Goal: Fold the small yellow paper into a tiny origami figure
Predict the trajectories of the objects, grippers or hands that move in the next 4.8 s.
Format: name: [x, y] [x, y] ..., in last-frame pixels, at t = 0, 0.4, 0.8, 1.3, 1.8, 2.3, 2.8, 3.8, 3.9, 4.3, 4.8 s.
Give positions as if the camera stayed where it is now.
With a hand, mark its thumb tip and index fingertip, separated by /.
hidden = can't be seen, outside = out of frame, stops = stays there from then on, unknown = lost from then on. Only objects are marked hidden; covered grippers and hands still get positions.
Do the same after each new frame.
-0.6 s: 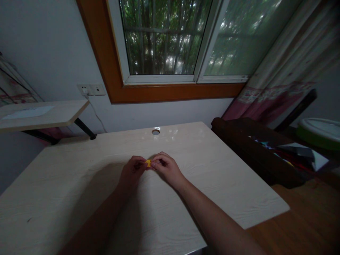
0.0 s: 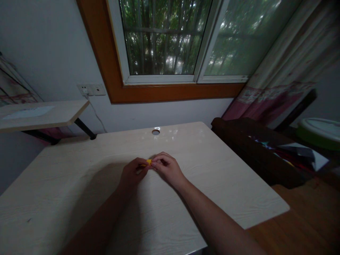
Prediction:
left hand: [149, 168]/[148, 165] [149, 166]/[147, 164] [148, 166]/[145, 162] [145, 162]/[141, 159] [146, 162]/[145, 159] [147, 163]/[148, 164] [147, 162]/[149, 164] [147, 162]/[147, 165] [146, 162]/[147, 165] stops

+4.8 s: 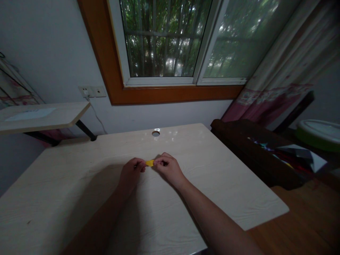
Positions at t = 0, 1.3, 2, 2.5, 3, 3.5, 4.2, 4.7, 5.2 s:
left hand: [144, 162]/[145, 165] [145, 162]/[146, 164] [144, 161]/[145, 164] [140, 159]/[141, 157] [143, 161]/[141, 156] [141, 160]/[139, 155] [147, 164]/[141, 160] [150, 168]/[147, 163] [146, 165]/[146, 163]
right hand: [155, 163]/[154, 164] [156, 162]/[155, 162] [154, 163]/[153, 165] [157, 160]/[155, 161] [157, 160]/[155, 161] [150, 169]/[150, 171] [151, 169]/[150, 161] [155, 162]/[157, 155] [153, 165]/[155, 161]

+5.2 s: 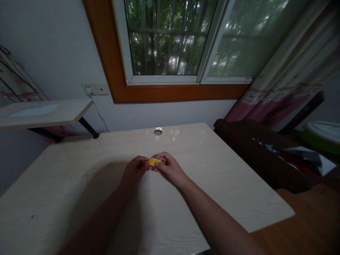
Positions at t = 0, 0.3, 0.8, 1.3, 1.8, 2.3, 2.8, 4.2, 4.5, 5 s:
left hand: [148, 164]/[149, 161] [148, 165]/[149, 163] [148, 164]/[146, 158] [151, 165]/[150, 166] [151, 166]/[151, 168] [150, 164]/[151, 168] [150, 163]/[151, 167] [150, 162]/[151, 160] [151, 165]/[151, 165] [152, 164]/[152, 167]
right hand: [155, 164]/[157, 160] [156, 164]/[155, 160] [155, 166]/[154, 164] [155, 166]/[154, 166] [155, 165]/[153, 165] [155, 167]/[153, 168] [155, 168]/[152, 169] [156, 163]/[156, 163] stops

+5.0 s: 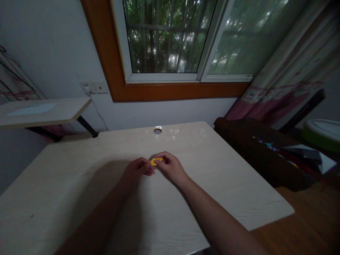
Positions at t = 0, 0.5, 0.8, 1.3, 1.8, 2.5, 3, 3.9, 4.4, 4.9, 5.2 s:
left hand: [151, 163]/[151, 166] [152, 165]/[151, 168] [151, 165]/[152, 170] [152, 166]/[151, 171] [153, 165]/[152, 171] [152, 166]/[152, 171] [153, 168]/[153, 173] [152, 166]/[153, 170] stops

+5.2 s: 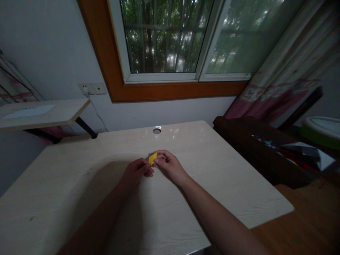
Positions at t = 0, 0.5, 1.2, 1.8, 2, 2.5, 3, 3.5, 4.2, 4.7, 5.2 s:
right hand: [156, 160]/[155, 154] [154, 164]/[155, 157] [153, 164]/[156, 157] [154, 164]/[155, 156] [153, 164]/[155, 156] [155, 160]/[153, 161] [155, 161]/[154, 163] [155, 160]/[153, 162] [155, 162]/[155, 161] [155, 163]/[155, 153] [153, 166]/[149, 159]

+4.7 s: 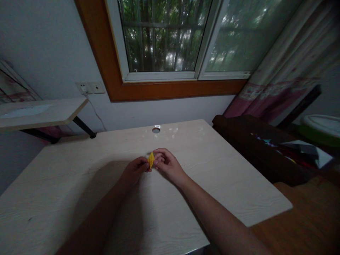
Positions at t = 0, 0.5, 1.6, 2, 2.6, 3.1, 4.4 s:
right hand: [154, 162]/[154, 153] [152, 165]/[148, 158] [152, 164]/[150, 161] [152, 166]/[151, 162] [152, 165]/[152, 165] [152, 165]/[154, 164] [153, 162]/[153, 161]

